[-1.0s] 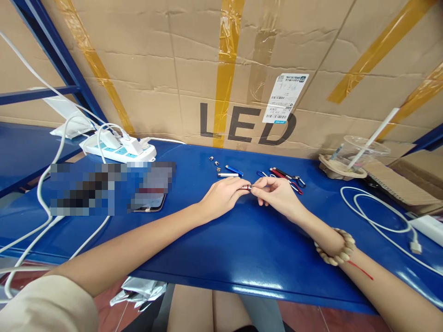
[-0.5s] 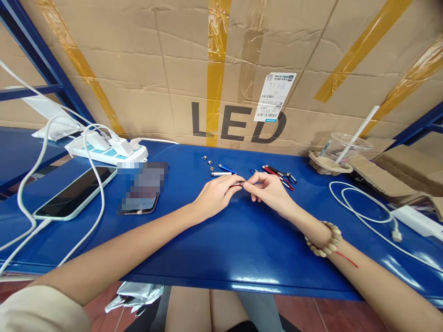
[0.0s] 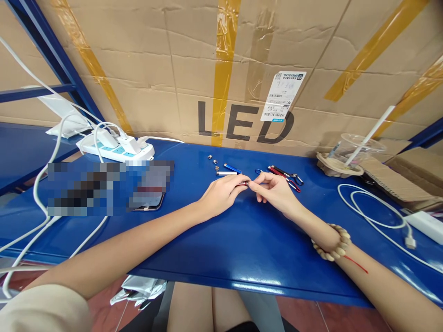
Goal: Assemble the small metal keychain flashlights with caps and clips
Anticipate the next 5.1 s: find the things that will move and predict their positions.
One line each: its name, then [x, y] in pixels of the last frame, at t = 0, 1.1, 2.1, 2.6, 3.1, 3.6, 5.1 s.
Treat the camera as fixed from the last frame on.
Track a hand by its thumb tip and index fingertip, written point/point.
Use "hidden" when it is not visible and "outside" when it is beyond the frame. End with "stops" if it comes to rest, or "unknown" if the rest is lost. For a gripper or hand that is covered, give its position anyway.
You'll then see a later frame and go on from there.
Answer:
left hand: [246, 185]/[251, 183] [246, 186]/[250, 185] [245, 186]/[250, 184] [244, 185]/[249, 184] [246, 189]/[246, 191] [246, 192]/[240, 196] [246, 186]/[250, 186]
right hand: [245, 186]/[255, 188] [245, 186]/[253, 187] [244, 188]/[253, 188] [247, 188]/[249, 185] [251, 190]/[249, 194] [245, 194]/[251, 198] [249, 188]/[248, 188]

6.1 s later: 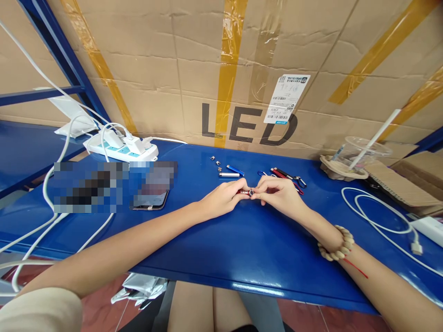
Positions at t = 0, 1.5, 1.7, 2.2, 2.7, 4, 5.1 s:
left hand: [249, 194]/[245, 197] [250, 192]/[251, 191] [249, 193]/[247, 194] [248, 191]/[246, 196] [246, 184]/[252, 185] [247, 188]/[246, 191] [248, 187]/[246, 192]
right hand: [252, 197]/[256, 200] [254, 192]/[253, 191] [253, 195]/[252, 194] [246, 194]/[257, 197] [247, 187]/[252, 186] [251, 192]/[251, 191] [248, 191]/[251, 192]

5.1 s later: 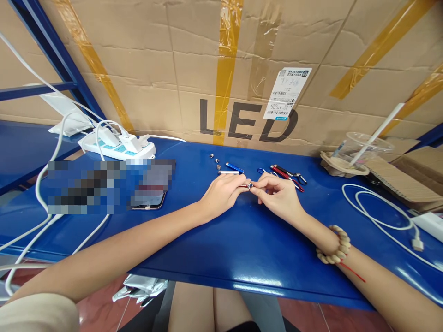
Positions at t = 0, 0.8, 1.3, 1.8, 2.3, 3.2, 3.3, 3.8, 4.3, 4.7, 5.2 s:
left hand: [248, 185]/[246, 190] [249, 185]/[247, 188] [247, 182]/[250, 182] [249, 183]/[251, 187] [248, 182]/[252, 178] [246, 187]/[244, 190] [246, 187]/[244, 192] [248, 186]/[254, 186] [247, 182]/[250, 185] [248, 185]/[251, 188] [247, 188]/[252, 190]
right hand: [248, 189]/[251, 190] [250, 189]/[254, 190] [248, 184]/[253, 184] [253, 185]/[249, 178] [254, 184]/[252, 182] [249, 193]/[253, 191] [248, 192]/[253, 193] [246, 186]/[256, 194] [253, 182]/[251, 179] [250, 191]/[252, 188] [249, 191]/[256, 193]

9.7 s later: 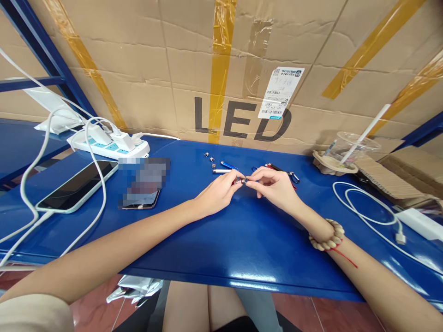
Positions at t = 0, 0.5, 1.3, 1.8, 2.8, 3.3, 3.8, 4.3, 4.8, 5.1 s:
left hand: [242, 183]/[245, 183] [240, 185]/[238, 190] [241, 184]/[246, 183] [242, 187]/[244, 191] [243, 186]/[246, 186] [241, 185]/[246, 186] [242, 185]/[244, 188] [241, 188]/[243, 191] [241, 187]/[242, 188] [240, 186]/[244, 187]
right hand: [245, 185]/[249, 184] [241, 190]/[247, 189] [242, 184]/[247, 179] [245, 193]/[249, 192] [241, 188]/[246, 191] [240, 188]/[248, 187] [246, 187]/[247, 186] [242, 187]/[245, 189] [240, 189]/[243, 191] [240, 186]/[243, 191]

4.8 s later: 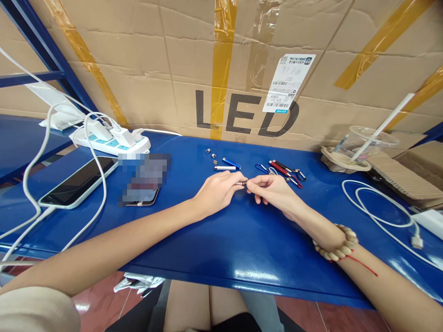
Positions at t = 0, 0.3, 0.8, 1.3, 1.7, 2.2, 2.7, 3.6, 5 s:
right hand: [241, 187]/[244, 188] [242, 183]/[245, 189] [243, 182]/[249, 186] [250, 181]/[249, 181] [253, 186]/[250, 189] [245, 188]/[249, 189] [242, 185]/[246, 190] [241, 186]/[246, 191] [250, 185]/[248, 186]

